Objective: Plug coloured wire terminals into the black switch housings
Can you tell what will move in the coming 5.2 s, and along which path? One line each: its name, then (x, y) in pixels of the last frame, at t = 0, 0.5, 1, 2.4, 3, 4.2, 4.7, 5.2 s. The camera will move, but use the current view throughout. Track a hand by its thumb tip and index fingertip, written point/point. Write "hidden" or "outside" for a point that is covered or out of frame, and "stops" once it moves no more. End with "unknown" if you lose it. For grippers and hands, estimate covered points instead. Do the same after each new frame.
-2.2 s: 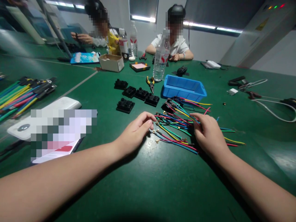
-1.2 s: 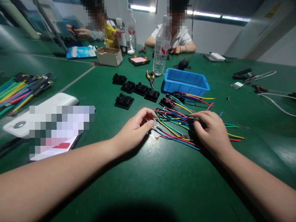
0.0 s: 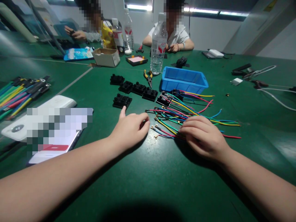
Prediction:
black square switch housing: (122, 101) (122, 101) (122, 101) (129, 105) (130, 108) (137, 119) (141, 126) (143, 125)
left hand: (149, 124)/(147, 126) (150, 124)/(148, 125) (149, 124)/(148, 124) (149, 124)/(149, 126) (150, 123)/(149, 126) (138, 123)/(148, 112) (139, 125)/(150, 116) (142, 128)/(150, 117)
right hand: (186, 136)/(178, 135) (187, 136)/(178, 136) (187, 136)/(178, 136) (187, 136)/(179, 135) (187, 136)/(179, 135) (187, 137)/(178, 137) (184, 137)/(181, 139) (185, 135)/(185, 139)

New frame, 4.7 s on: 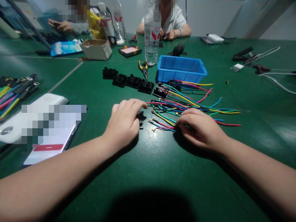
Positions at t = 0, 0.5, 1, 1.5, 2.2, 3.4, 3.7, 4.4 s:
black square switch housing: (137, 120) (140, 119) (161, 152) (159, 153) (160, 149) stops
left hand: (134, 120)/(146, 109) (138, 122)/(146, 110) (155, 165)/(176, 162) (164, 162)/(171, 146) (148, 118)/(150, 117) (152, 122)/(152, 121) stops
right hand: (182, 128)/(178, 131) (183, 126)/(183, 130) (182, 125)/(182, 127) (180, 124)/(177, 120) (177, 123)/(176, 123) (180, 118)/(179, 113) (183, 117)/(179, 110) (186, 118)/(178, 114)

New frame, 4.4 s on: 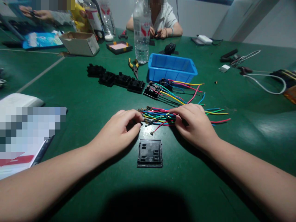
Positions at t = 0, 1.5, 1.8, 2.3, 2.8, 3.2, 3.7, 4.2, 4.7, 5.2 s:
right hand: (178, 119)/(169, 115) (168, 126)/(165, 120) (169, 124)/(165, 116) (171, 120)/(168, 106) (175, 118)/(171, 115) (168, 126)/(164, 123) (169, 123)/(164, 122) (169, 127)/(164, 127) (169, 128)/(165, 128) (169, 129)/(166, 129)

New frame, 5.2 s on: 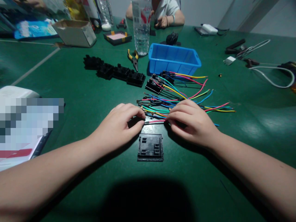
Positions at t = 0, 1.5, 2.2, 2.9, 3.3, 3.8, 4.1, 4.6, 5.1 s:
black square switch housing: (150, 147) (150, 147) (150, 147) (150, 147) (150, 147) (151, 147) (154, 135) (154, 132) (155, 131)
red wire with brass terminal: (165, 118) (161, 125) (161, 125) (162, 129) (163, 131) (164, 128) (165, 127) (163, 129) (161, 132)
left hand: (145, 122)/(145, 121) (149, 124)/(147, 122) (149, 128)/(149, 128) (149, 130)/(150, 131) (145, 132)/(146, 125) (145, 149)/(149, 141) (149, 140)/(149, 130) (149, 131)/(154, 125) (148, 133)/(153, 131)
right hand: (170, 122)/(167, 123) (168, 136)/(164, 135) (165, 135)/(161, 134) (166, 134)/(156, 128) (169, 133)/(162, 131) (168, 132)/(163, 131) (169, 133)/(162, 130) (169, 135)/(162, 132) (168, 137)/(162, 133)

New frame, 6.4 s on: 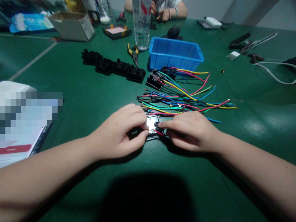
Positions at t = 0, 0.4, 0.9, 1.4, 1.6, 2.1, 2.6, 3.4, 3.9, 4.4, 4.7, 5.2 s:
black square switch housing: (155, 127) (157, 128) (156, 130) (157, 132) (157, 132) (158, 133) (158, 133) (159, 134) stops
red wire with brass terminal: (159, 133) (161, 133) (159, 134) (159, 136) stops
left hand: (147, 130)/(144, 134) (150, 131)/(148, 135) (155, 135)/(151, 138) (154, 138)/(152, 139) (156, 140)/(154, 139) (155, 138)/(152, 141) (155, 138)/(150, 143) (154, 136)/(154, 138) (154, 136)/(155, 139) (154, 138)/(152, 140) (157, 143)/(153, 139) (155, 141)/(156, 138)
right hand: (169, 136)/(159, 131) (164, 140)/(168, 138) (163, 136)/(162, 135) (163, 138)/(162, 139) (163, 139)/(161, 140) (163, 138)/(163, 141) (161, 136)/(162, 143) (162, 134)/(163, 142) (162, 136)/(164, 144) (162, 137)/(166, 146) (161, 139)/(162, 147) (161, 137)/(161, 145)

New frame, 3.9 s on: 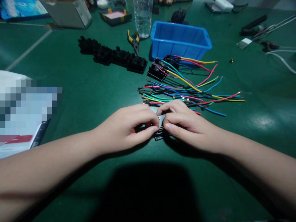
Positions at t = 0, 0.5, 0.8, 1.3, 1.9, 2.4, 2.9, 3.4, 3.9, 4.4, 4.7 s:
left hand: (156, 128)/(156, 131) (155, 130)/(153, 132) (158, 135)/(154, 131) (157, 133)/(158, 130) (156, 132)/(157, 131) (154, 133)/(153, 138) (154, 131)/(154, 139) (154, 135)/(157, 139) (154, 132)/(153, 134) (157, 134)/(155, 134) (157, 134)/(156, 135)

